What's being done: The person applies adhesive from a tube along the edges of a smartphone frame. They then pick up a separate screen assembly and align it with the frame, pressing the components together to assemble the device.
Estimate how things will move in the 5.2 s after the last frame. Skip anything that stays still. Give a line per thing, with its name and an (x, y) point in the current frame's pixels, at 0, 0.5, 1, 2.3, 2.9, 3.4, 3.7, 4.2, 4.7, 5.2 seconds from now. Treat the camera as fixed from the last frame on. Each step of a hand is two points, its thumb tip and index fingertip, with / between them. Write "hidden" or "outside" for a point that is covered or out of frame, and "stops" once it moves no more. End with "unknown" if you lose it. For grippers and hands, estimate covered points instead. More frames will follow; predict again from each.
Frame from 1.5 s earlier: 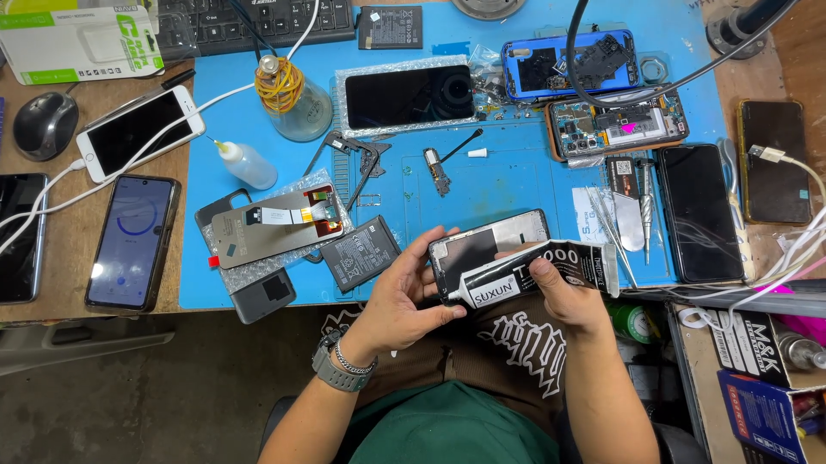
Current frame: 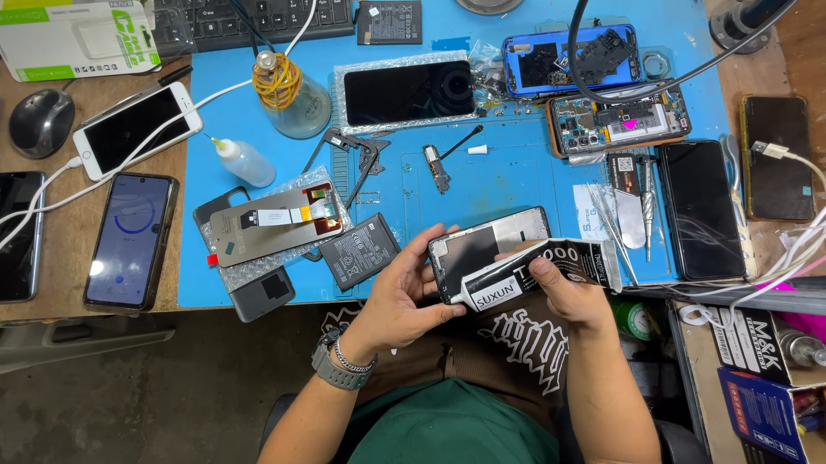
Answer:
black and silver smartphone frame: (489, 251) (491, 253) (460, 318) (473, 314) (473, 314) (473, 314) (471, 316) stops
black and white SUXUN adhesive tube: (538, 269) (543, 267) (585, 332) (537, 314) (538, 316) (539, 317) (536, 317) stops
left hand: (467, 315)/(444, 227) (464, 315)/(443, 227) (400, 286)/(468, 234) (431, 260)/(485, 267) (432, 261)/(484, 268) (431, 260)/(495, 259) (427, 257)/(505, 259) stops
right hand: (526, 265)/(499, 266) (535, 260)/(506, 264) (593, 327)/(616, 270) (541, 301)/(515, 276) (538, 302)/(514, 280) (537, 305)/(512, 277) (507, 319)/(501, 279) (511, 309)/(509, 278) (522, 306)/(506, 280) (507, 309)/(503, 275)

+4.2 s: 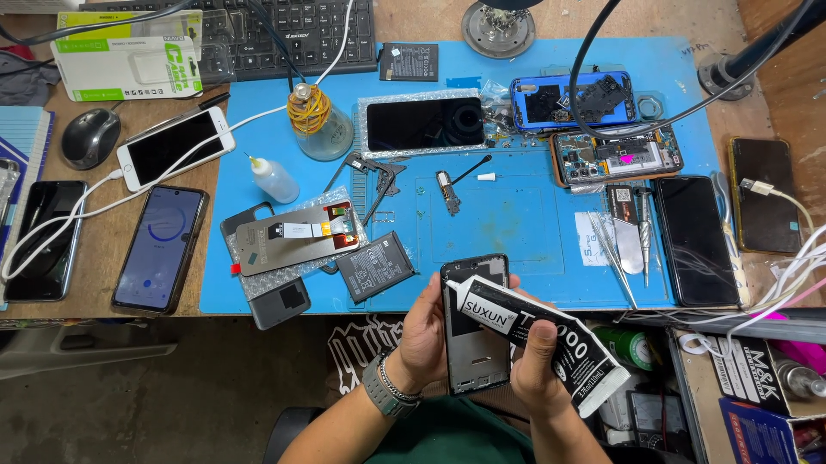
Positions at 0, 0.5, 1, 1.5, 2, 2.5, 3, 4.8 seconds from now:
black and silver smartphone frame: (476, 326) (475, 323) (474, 322) (474, 320) (473, 318) (473, 316) (472, 314) (470, 300)
left hand: (437, 272)/(509, 273) (436, 270)/(510, 276) (435, 270)/(507, 275) (433, 267)/(503, 271) (433, 266)/(500, 265) (431, 264)/(505, 266) (431, 265)/(501, 265) (427, 249)/(499, 250)
right hand: (514, 323)/(512, 294) (525, 319)/(510, 295) (510, 322)/(507, 291) (523, 319)/(510, 300) (526, 325)/(512, 298) (511, 332)/(508, 298) (572, 317)/(523, 288) (569, 319)/(546, 278)

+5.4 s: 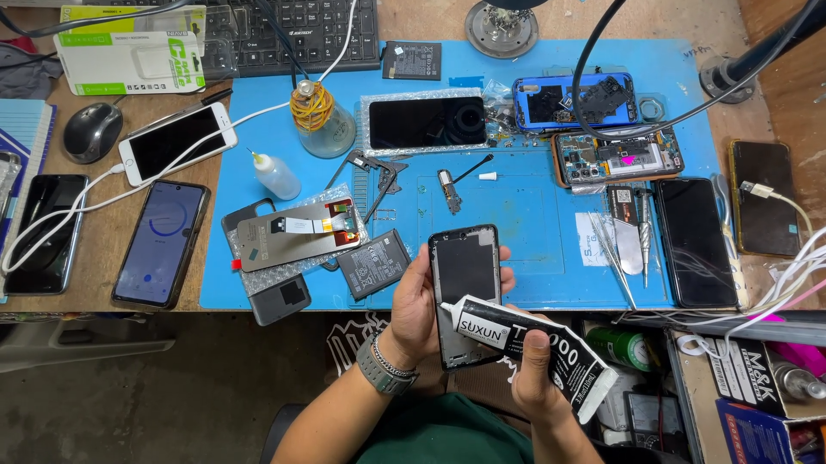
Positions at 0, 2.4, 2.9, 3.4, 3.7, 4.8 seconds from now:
black and silver smartphone frame: (466, 295) (462, 282) (460, 279) (459, 276) (456, 275) (453, 271)
left hand: (427, 250)/(488, 241) (422, 237)/(479, 223) (420, 233)/(476, 219) (418, 231)/(476, 215) (412, 226)/(479, 216) (407, 221)/(479, 213)

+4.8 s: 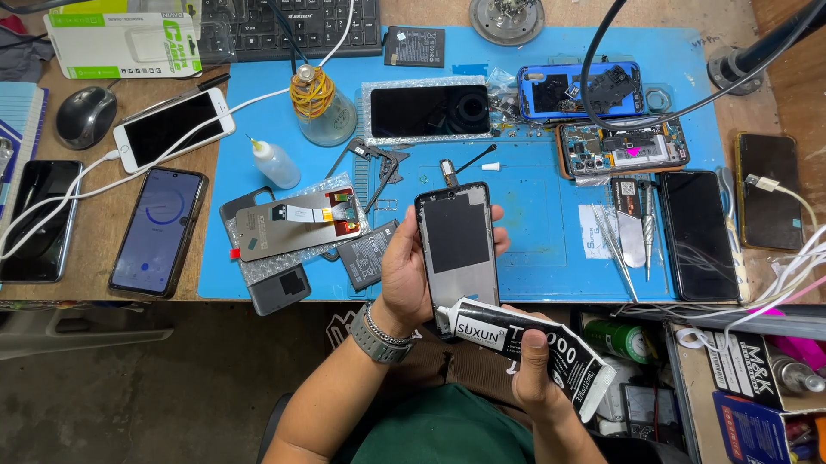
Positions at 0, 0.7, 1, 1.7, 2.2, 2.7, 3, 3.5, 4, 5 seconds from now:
black and silver smartphone frame: (457, 259) (454, 255) (453, 253) (450, 249) (447, 247) (443, 243) stops
left hand: (411, 208)/(484, 200) (406, 203)/(480, 195) (406, 202)/(479, 193) (402, 200)/(475, 189) (398, 196)/(471, 185) (392, 192)/(467, 180) (390, 193)/(465, 180) (389, 193)/(464, 178) stops
right hand: (511, 337)/(504, 314) (515, 334)/(505, 316) (505, 341)/(502, 321) (518, 337)/(504, 322) (519, 337)/(501, 324) (517, 339)/(500, 329) (519, 338)/(499, 326) (521, 339)/(497, 329) (522, 341)/(501, 329) (529, 344)/(507, 328)

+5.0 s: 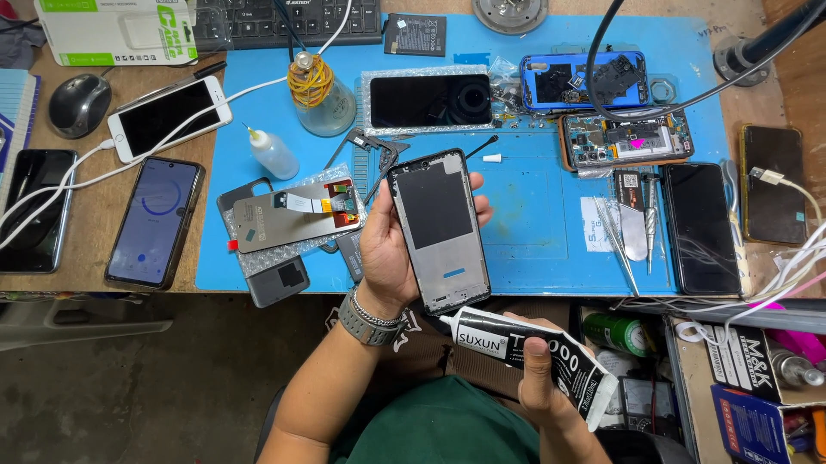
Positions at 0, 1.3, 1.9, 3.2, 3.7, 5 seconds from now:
black and white SUXUN adhesive tube: (533, 352) (544, 351) (548, 351) (562, 349) (567, 347) (585, 347)
right hand: (530, 337)/(507, 321) (539, 335)/(518, 330) (541, 336)/(520, 329) (548, 332)/(534, 332) (558, 327)/(543, 324) (562, 311)/(586, 333)

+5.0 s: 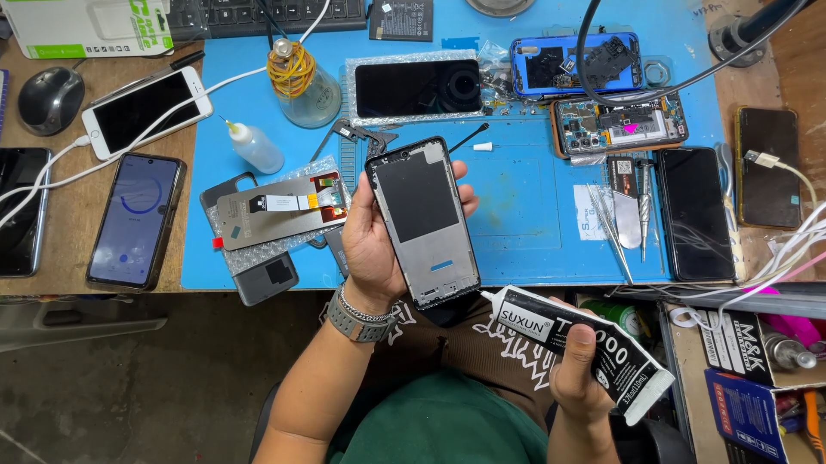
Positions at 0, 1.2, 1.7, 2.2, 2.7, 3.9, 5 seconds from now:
black and silver smartphone frame: (423, 223) (466, 279) (487, 311) (492, 279) stops
black and white SUXUN adhesive tube: (580, 339) (657, 332) (600, 336) (581, 329) (545, 326) (537, 323) (546, 322)
left hand: (362, 174)/(443, 155) (429, 202)/(505, 220) (443, 243)/(508, 266) (419, 220)/(508, 259) (446, 218)/(509, 292) (447, 216)/(512, 282) (448, 216)/(509, 279)
right hand: (556, 302)/(580, 325) (640, 316)/(632, 308) (602, 325)/(557, 296) (582, 319)/(550, 300) (537, 314)/(509, 295) (527, 306)/(475, 305) (538, 307)/(511, 294)

